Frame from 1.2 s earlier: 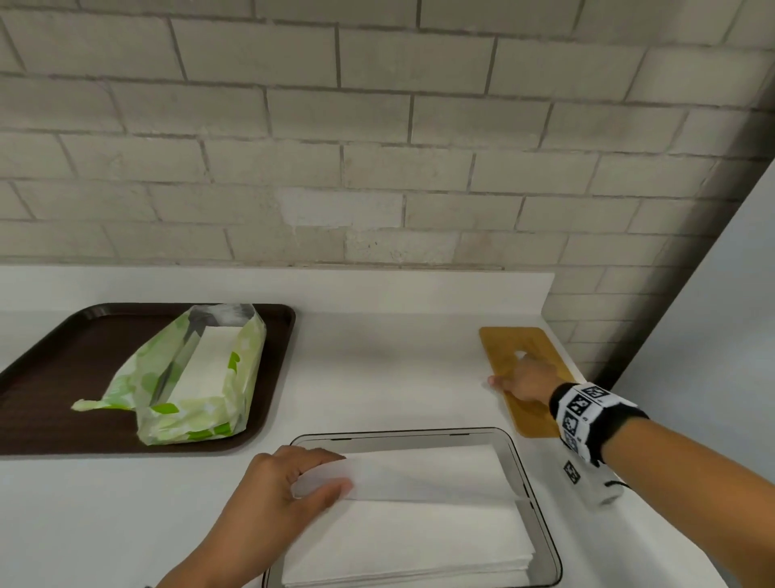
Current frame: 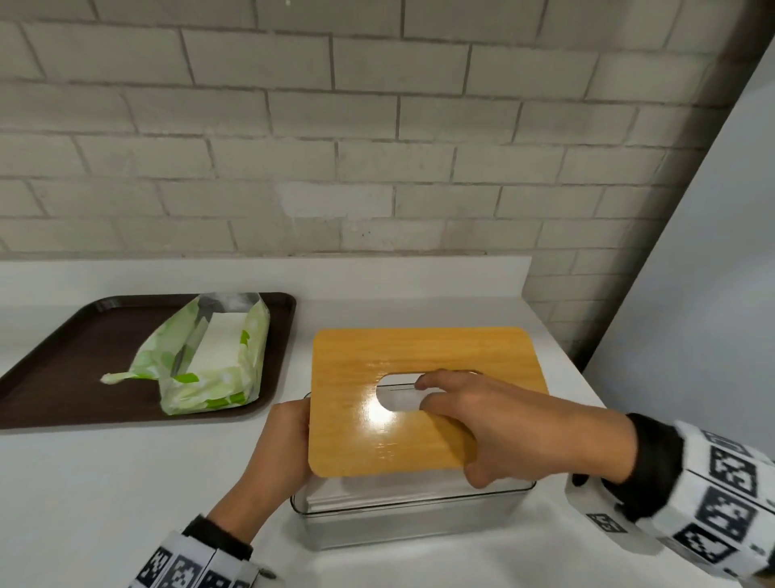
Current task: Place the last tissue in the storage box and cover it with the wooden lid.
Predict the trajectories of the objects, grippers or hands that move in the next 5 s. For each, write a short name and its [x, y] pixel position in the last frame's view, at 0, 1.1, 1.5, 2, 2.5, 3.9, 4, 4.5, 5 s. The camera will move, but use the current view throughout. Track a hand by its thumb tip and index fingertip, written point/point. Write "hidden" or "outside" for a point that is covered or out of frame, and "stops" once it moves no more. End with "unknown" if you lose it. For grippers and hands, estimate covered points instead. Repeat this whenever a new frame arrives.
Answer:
wooden lid with oval slot: [426, 398] [413, 441] [408, 436] [409, 440] [411, 411] [410, 444] stops
white tissue sheet: [402, 396] [403, 429] [397, 426] [390, 433] [393, 403] [390, 433] [391, 433] [410, 435] [410, 435]
left hand: [339, 432]/[326, 461] [411, 441]/[422, 404] [402, 424]/[413, 410] [394, 421]/[402, 420] [386, 400]/[396, 396] [392, 441]/[393, 419] [394, 441]/[392, 419] [393, 440]/[394, 418] [398, 449]/[397, 394]
right hand: [459, 467]/[417, 412] [448, 508]/[413, 461] [434, 504]/[396, 452] [424, 503]/[398, 451] [423, 475]/[401, 427] [407, 505]/[379, 438] [406, 506]/[380, 440] [411, 457]/[392, 409] [468, 448]/[455, 382]

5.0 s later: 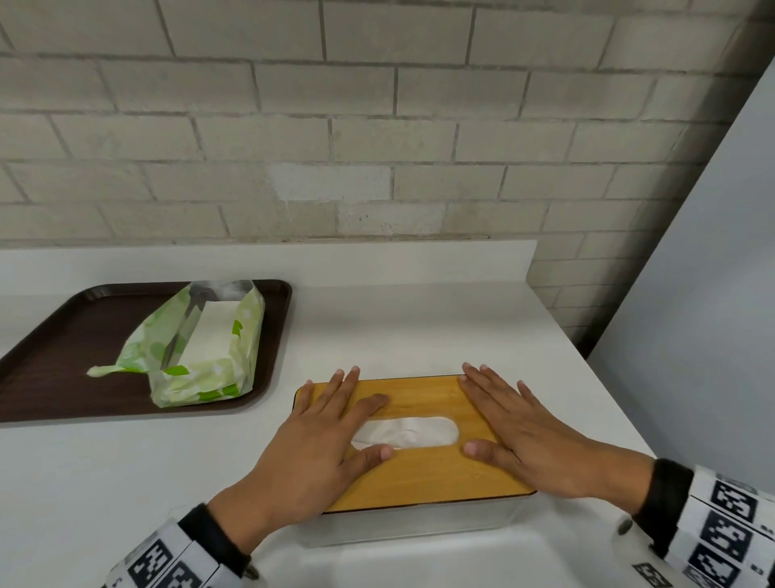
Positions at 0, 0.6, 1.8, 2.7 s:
white tissue sheet: [407, 433] [406, 427] [421, 422] [413, 407]
left hand: [392, 450]/[393, 388] [397, 411]/[396, 416] [406, 435]/[369, 421] [361, 402]/[315, 396]
right hand: [468, 446]/[454, 375] [408, 437]/[412, 422] [453, 417]/[455, 410] [472, 398]/[482, 397]

